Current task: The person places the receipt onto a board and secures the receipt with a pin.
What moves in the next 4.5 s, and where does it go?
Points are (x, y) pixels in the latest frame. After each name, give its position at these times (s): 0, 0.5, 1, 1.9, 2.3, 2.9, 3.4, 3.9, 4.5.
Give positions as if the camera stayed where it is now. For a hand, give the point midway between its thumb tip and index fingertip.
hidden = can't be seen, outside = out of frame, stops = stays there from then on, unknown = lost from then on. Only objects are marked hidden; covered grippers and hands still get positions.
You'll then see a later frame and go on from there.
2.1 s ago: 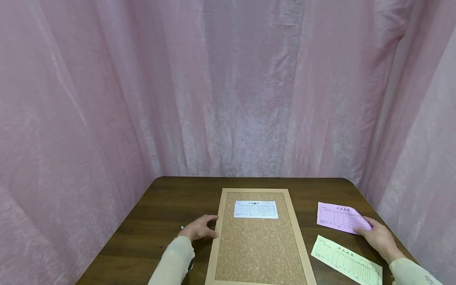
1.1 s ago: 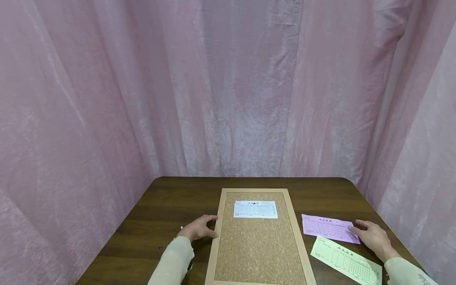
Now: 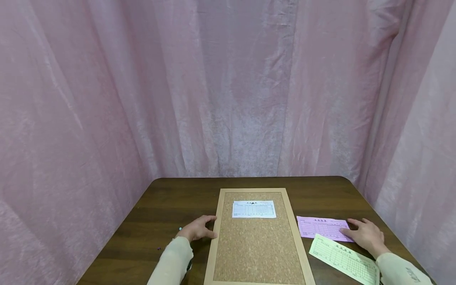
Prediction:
pink paper receipt: (324, 229) (329, 226) (332, 224) (331, 217) (330, 211) (323, 202) (305, 197) (289, 198) (277, 201)
right hand: (341, 222) (343, 222) (348, 216) (350, 207) (348, 201) (342, 196) (322, 193) (307, 194) (294, 196)

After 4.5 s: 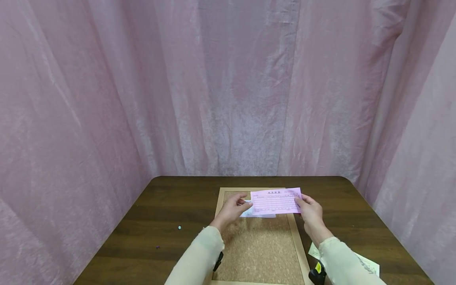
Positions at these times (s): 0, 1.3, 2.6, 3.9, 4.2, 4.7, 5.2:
pink paper receipt: (276, 201) (263, 206) (256, 218) (255, 224) stops
left hand: (248, 198) (239, 201) (232, 212) (230, 221) stops
right hand: (293, 196) (284, 202) (277, 214) (275, 220) stops

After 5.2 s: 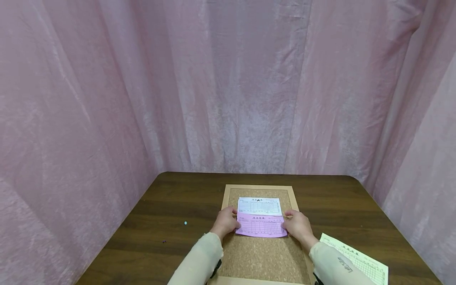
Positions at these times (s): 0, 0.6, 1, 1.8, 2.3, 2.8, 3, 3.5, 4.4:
left hand: (236, 220) (236, 220) (236, 221) (235, 220) (233, 214) (228, 204) (226, 203) (216, 199) (191, 197)
right hand: (282, 220) (276, 223) (275, 226) stops

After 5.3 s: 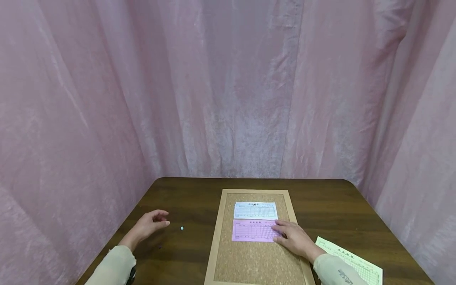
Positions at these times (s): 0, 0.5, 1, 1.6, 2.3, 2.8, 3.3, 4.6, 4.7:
left hand: (168, 217) (168, 224) (178, 225) (181, 226) stops

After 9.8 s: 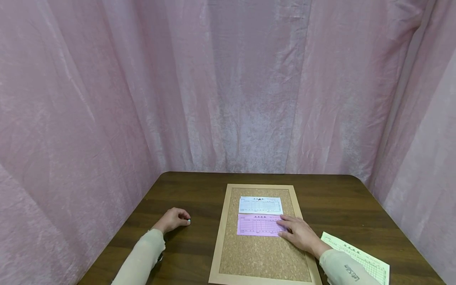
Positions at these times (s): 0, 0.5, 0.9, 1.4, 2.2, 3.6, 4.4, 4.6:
light blue push pin: (189, 221) (189, 220) (189, 221) (189, 221) (201, 206) (237, 200) (251, 204) (254, 205)
left hand: (188, 221) (188, 221) (188, 222) (188, 222) (200, 207) (236, 201) (249, 204) (252, 205)

